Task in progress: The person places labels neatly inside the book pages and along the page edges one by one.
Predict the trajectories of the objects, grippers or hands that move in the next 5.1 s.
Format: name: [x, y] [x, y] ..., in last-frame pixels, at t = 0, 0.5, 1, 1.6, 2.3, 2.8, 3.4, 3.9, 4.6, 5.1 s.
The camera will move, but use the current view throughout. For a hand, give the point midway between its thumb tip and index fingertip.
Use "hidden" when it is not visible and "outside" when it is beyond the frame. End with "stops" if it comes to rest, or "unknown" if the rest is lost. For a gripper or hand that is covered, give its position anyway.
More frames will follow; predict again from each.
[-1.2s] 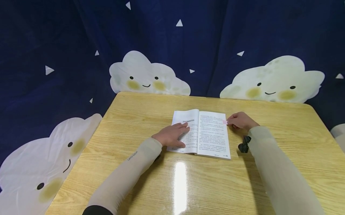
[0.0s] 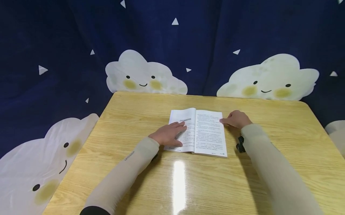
right hand: [226, 123] [231, 120] [222, 123] [223, 123] [220, 124] [220, 126] [221, 125] stops

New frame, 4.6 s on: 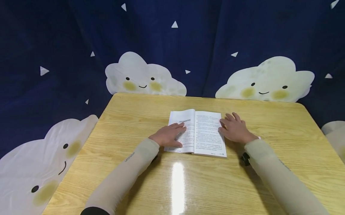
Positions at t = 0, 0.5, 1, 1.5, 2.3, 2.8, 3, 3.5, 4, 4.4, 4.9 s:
right hand: [221, 124] [220, 124] [236, 122] [261, 128] [257, 136] [252, 139] [251, 139] [252, 138] [253, 139] stops

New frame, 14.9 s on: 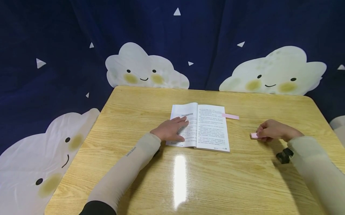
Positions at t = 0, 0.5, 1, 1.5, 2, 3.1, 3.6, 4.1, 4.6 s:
pink sticky label: [255, 135] [255, 135] [255, 134] [256, 134] [254, 131] [233, 128] [230, 127] [227, 127] [226, 127]
pad of pink sticky labels: [254, 137] [254, 136] [254, 137] [256, 139] [263, 142] stops
right hand: [258, 136] [258, 136] [259, 136] [259, 137] [257, 133] [236, 129] [233, 128] [230, 128] [229, 129]

